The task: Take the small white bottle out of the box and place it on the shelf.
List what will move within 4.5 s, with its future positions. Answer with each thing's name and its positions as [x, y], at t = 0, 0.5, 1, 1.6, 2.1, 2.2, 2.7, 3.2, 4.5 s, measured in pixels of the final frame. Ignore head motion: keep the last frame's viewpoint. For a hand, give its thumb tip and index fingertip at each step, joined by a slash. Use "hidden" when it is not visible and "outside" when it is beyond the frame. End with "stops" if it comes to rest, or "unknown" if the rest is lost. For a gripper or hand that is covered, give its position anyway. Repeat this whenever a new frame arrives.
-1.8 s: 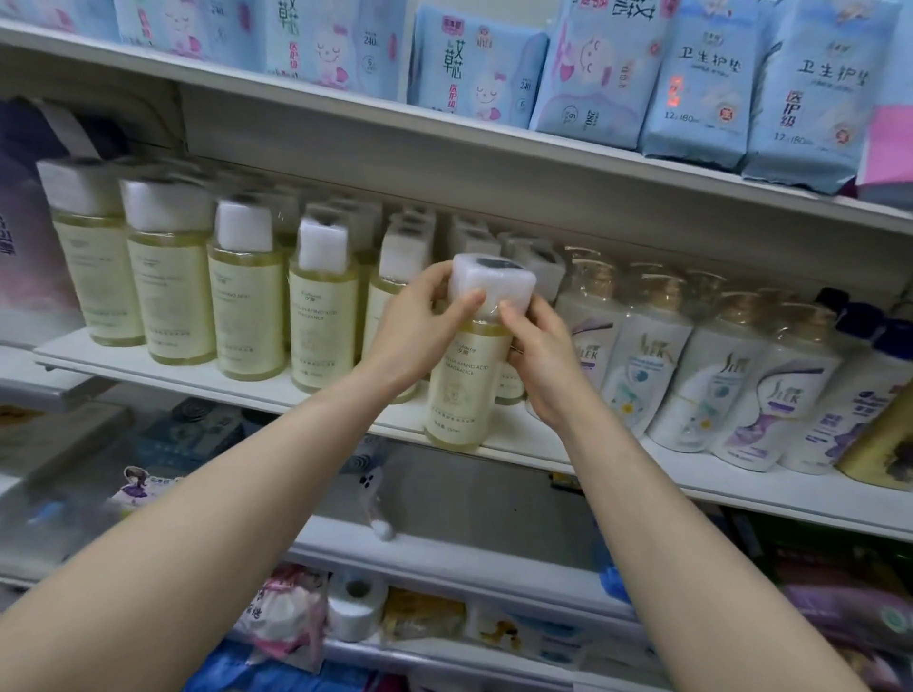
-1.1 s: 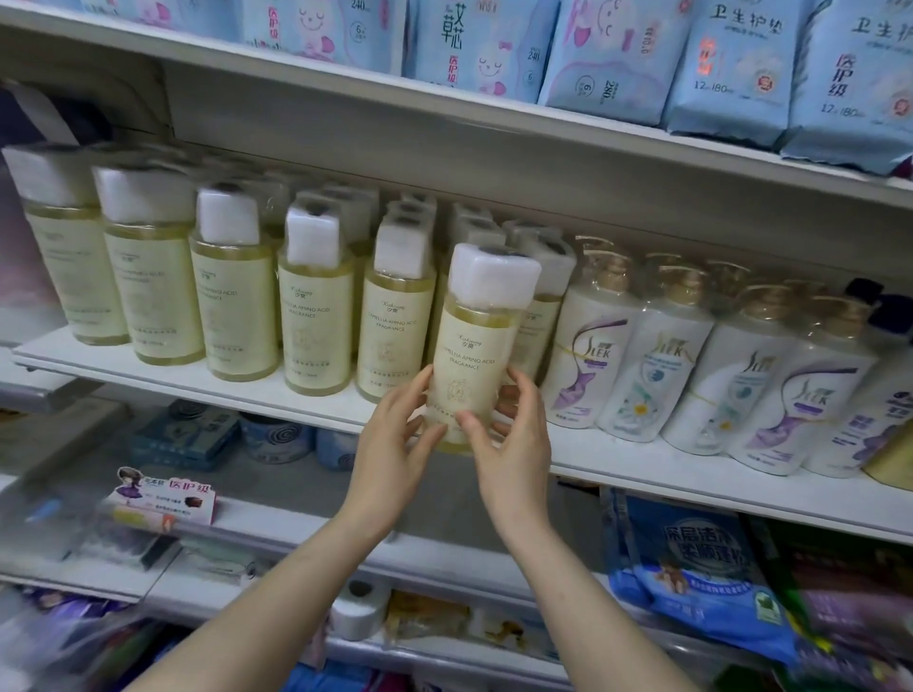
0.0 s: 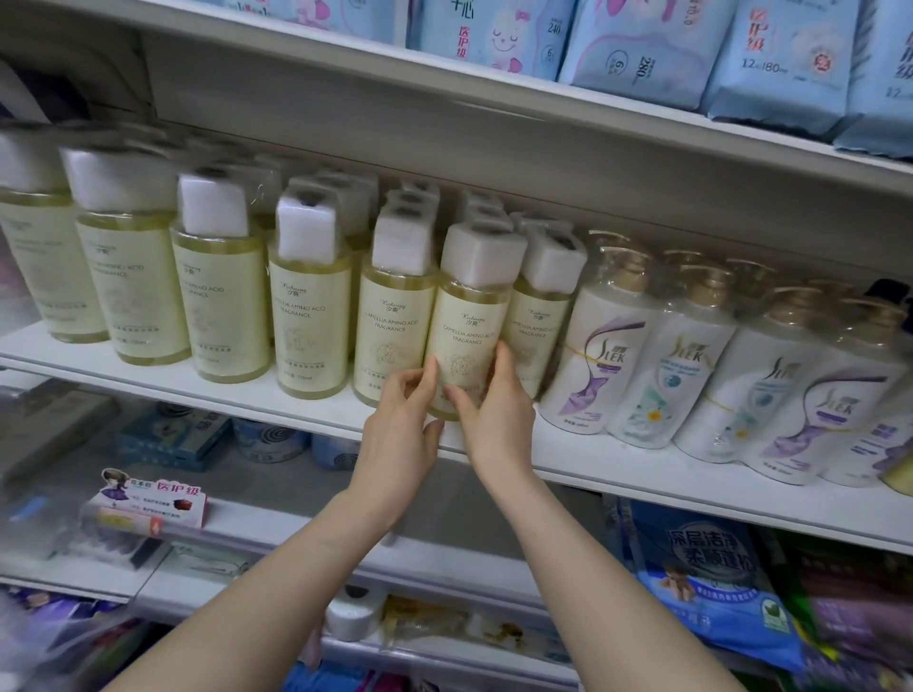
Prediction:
left hand: [435, 423]/[430, 350] [446, 424]/[429, 354] [475, 508]/[470, 448] outside outside outside outside outside outside
right hand: [449, 386]/[489, 344] [454, 392]/[493, 345] [523, 489]/[534, 432] outside outside outside outside outside outside

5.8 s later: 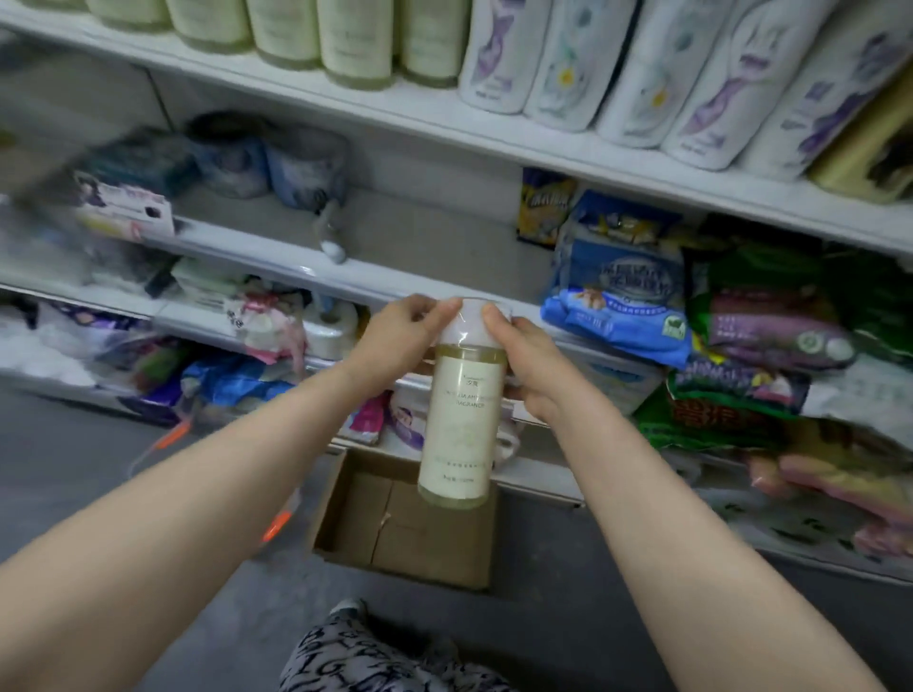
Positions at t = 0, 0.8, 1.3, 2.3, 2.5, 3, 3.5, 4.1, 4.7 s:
pale yellow bottle with white cap: [464, 405] [451, 104] outside outside outside outside outside outside outside
left hand: [464, 297]/[452, 319] outside outside [388, 75]/[373, 7] [397, 105]/[386, 12] [392, 106]/outside [398, 102]/outside [395, 102]/outside outside
right hand: [484, 304]/[480, 319] outside outside [422, 73]/[454, 13] [412, 68]/outside [416, 56]/outside [420, 52]/outside [415, 48]/outside outside

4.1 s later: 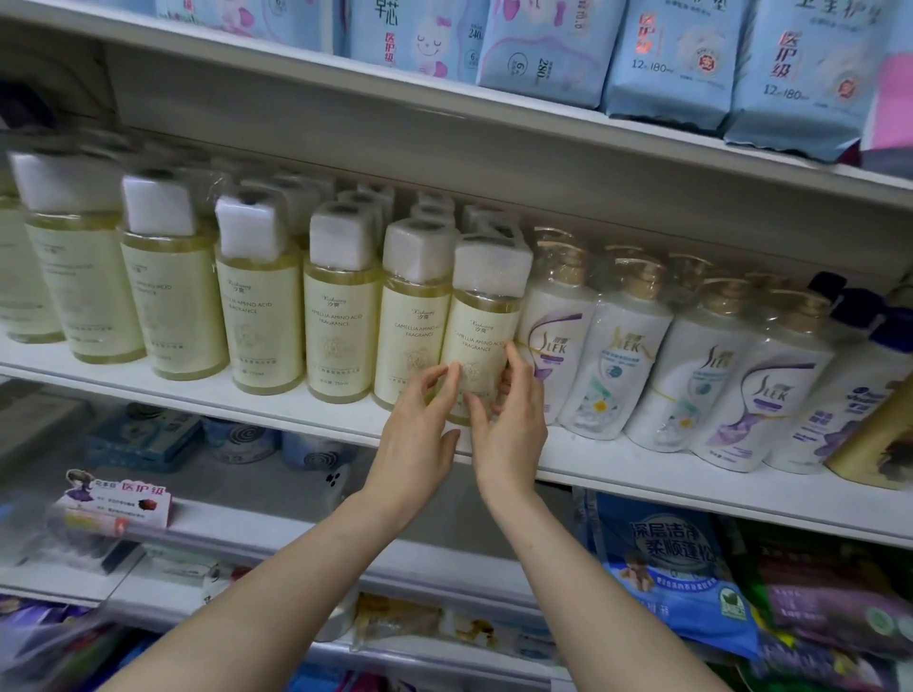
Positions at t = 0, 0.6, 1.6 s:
left hand: [448, 436]/[454, 360] [428, 312]/[423, 245] [414, 320]/[419, 244]
right hand: [467, 393]/[508, 341] [457, 324]/[506, 253] [467, 329]/[511, 263]

